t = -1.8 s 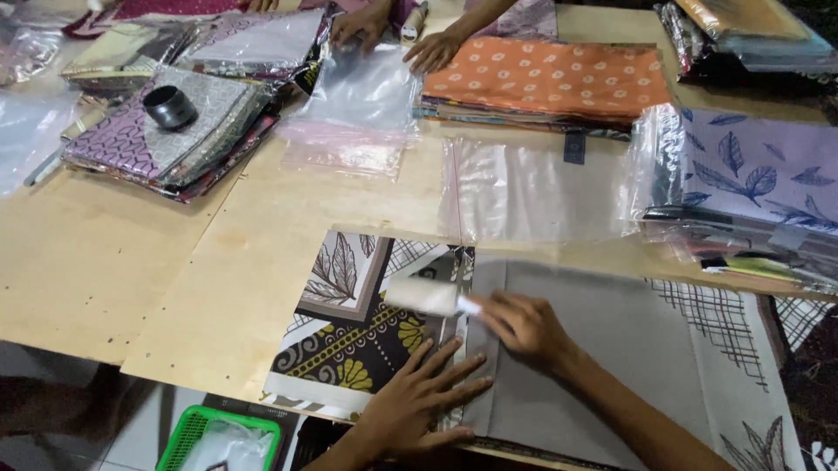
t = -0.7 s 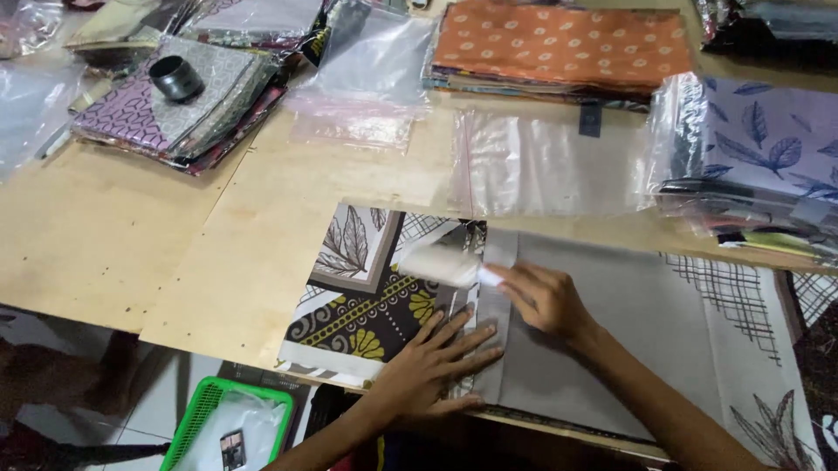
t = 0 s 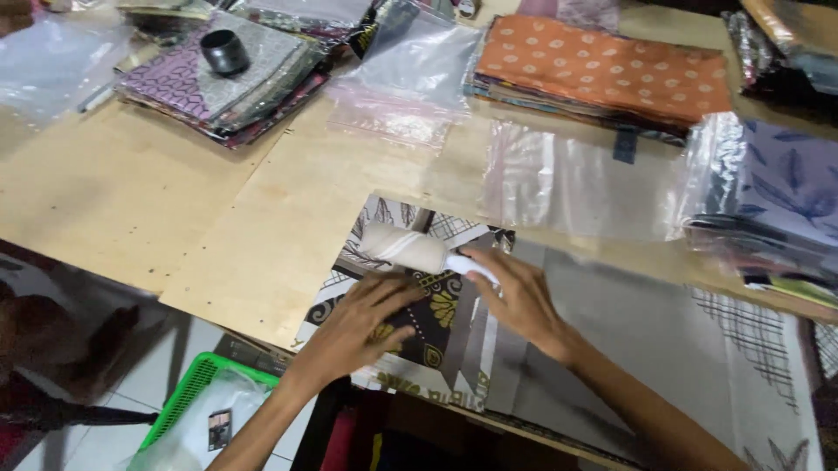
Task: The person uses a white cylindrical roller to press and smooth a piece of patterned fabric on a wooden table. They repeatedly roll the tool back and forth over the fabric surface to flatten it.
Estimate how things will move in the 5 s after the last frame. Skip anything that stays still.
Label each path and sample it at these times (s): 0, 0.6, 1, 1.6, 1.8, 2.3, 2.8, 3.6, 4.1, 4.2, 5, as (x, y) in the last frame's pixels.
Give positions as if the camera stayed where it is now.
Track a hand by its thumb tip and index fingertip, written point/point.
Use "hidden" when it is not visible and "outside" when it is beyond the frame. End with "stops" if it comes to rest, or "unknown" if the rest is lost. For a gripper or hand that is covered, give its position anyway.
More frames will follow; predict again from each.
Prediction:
white lint roller: (419, 253) (379, 209) (377, 202) (377, 221) (391, 201) (378, 220) (384, 211) (380, 213) (395, 193) (393, 199) (368, 269)
left hand: (418, 333)/(425, 303) (411, 319)/(418, 278) (413, 319)/(420, 278) (388, 293)/(389, 250) (387, 297)/(389, 254) (385, 298)/(387, 255) (389, 298)/(387, 261) (389, 298)/(388, 261) (400, 220)/(397, 243) (395, 208)/(405, 222) (397, 188)/(408, 186)
right hand: (473, 273)/(466, 251) (421, 225)/(413, 210) (416, 222)/(414, 211) (419, 232)/(412, 218) (426, 218)/(426, 206) (420, 230)/(414, 218) (418, 226)/(419, 217) (417, 227)/(418, 218) (437, 219)/(429, 204) (435, 223)/(427, 208) (405, 264)/(407, 260)

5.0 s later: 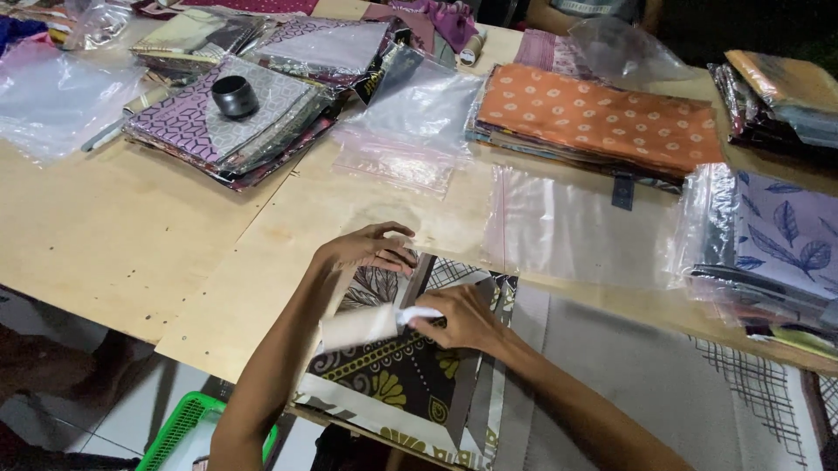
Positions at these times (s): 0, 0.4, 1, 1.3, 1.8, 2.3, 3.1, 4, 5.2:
white lint roller: (375, 323) (374, 332) (371, 321) (371, 349) (369, 324) (375, 336) (378, 353) (376, 319) (377, 335)
right hand: (412, 318)/(413, 314) (411, 326)/(421, 324) (412, 316)/(418, 313) (409, 334)/(420, 331) (411, 319)/(416, 314) (411, 326)/(431, 328) (413, 330)/(438, 331) (414, 311)/(434, 319) (416, 323)/(432, 326)

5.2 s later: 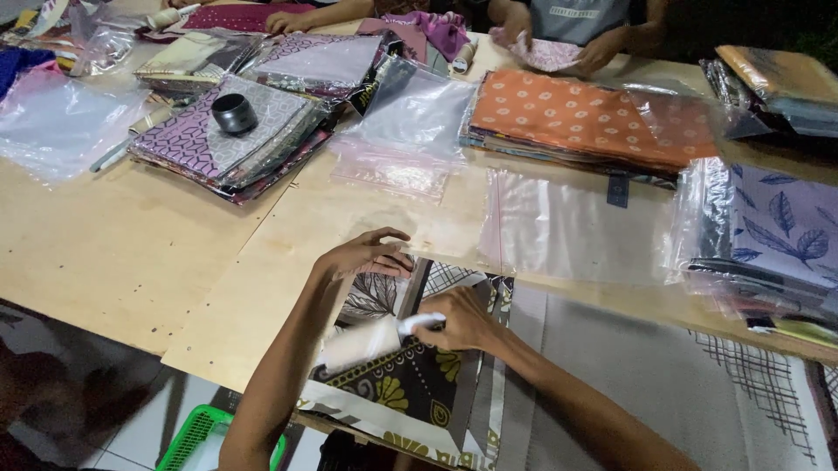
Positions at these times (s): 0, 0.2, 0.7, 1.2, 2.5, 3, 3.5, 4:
white lint roller: (376, 339) (375, 337) (375, 333) (381, 355) (383, 350) (402, 373) (414, 378) (418, 383)
right hand: (414, 326)/(430, 329) (413, 324)/(428, 327) (412, 319)/(432, 327) (416, 331)/(433, 333) (418, 304)/(445, 325) (424, 314)/(452, 330) (434, 314)/(444, 329) (428, 322)/(447, 334)

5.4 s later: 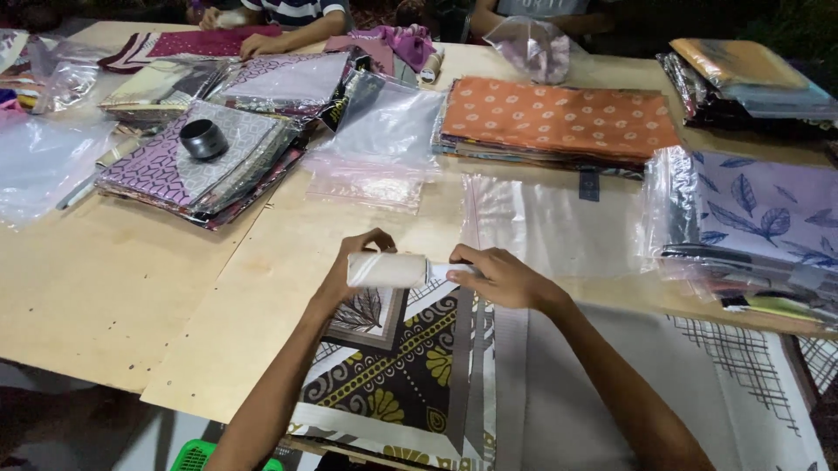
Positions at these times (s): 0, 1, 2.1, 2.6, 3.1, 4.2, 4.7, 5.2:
white lint roller: (403, 271) (466, 276) (452, 297) (461, 288) (472, 276) (497, 255) (506, 249) (524, 235)
left hand: (400, 253)/(399, 239) (410, 268)/(403, 268) (408, 271)/(404, 268) (408, 273)/(403, 268) (409, 272)/(403, 268) (437, 310)/(444, 298) (468, 433)/(483, 436) (501, 432)/(512, 396)
right hand: (458, 273)/(456, 280) (504, 310)/(499, 292) (491, 322)/(489, 312) (495, 318)/(496, 308) (505, 310)/(502, 300) (520, 297)/(525, 283) (527, 292)/(531, 281) (543, 286)/(553, 265)

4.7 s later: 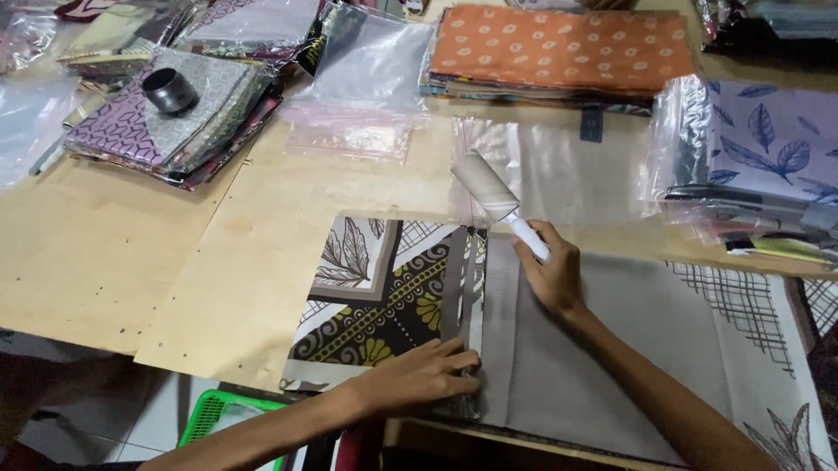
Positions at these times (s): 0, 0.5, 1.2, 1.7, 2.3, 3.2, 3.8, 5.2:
white lint roller: (495, 198) (513, 182) (497, 268) (605, 280) (675, 317) (526, 409) (610, 410) (609, 260)
left hand: (455, 384)/(469, 386) (481, 386)/(496, 349) (457, 293)/(444, 237) (459, 293)/(441, 235) (460, 292)/(451, 235) (463, 290)/(456, 237) (467, 291)/(459, 236) (460, 345)/(472, 282)
right hand: (516, 242)/(521, 230) (533, 235)/(544, 212) (510, 335)/(495, 325) (595, 338)/(581, 330) (651, 380)/(643, 368) outside outside (636, 323)/(643, 300)

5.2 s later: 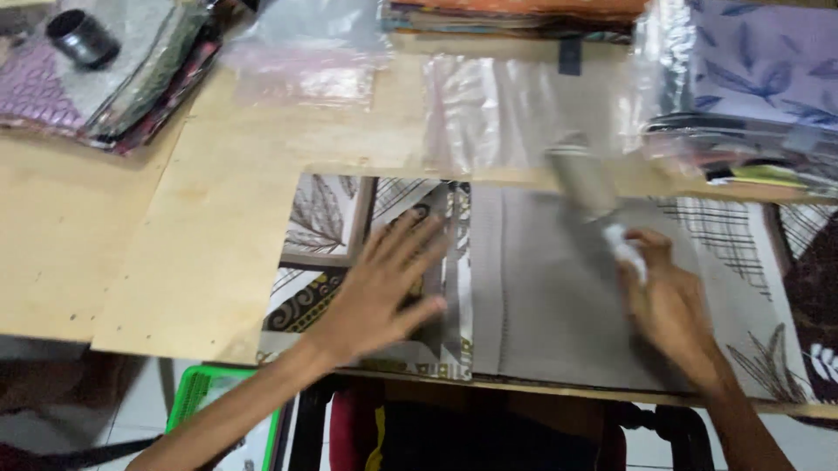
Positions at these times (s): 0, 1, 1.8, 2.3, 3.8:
white lint roller: (596, 199) (311, 182) (245, 201) (229, 187) (468, 47)
brown and gray patterned fabric: (553, 288) (553, 288) (553, 288) (544, 284) (576, 292)
left hand: (448, 300)/(456, 233) (365, 333)/(356, 277) (279, 309)/(267, 316) (267, 310)/(262, 321) (499, 325)/(535, 315)
right hand: (624, 261)/(630, 238) (359, 192)/(351, 176) (301, 191)/(286, 185) (289, 182)/(286, 182) (531, 106)/(517, 112)

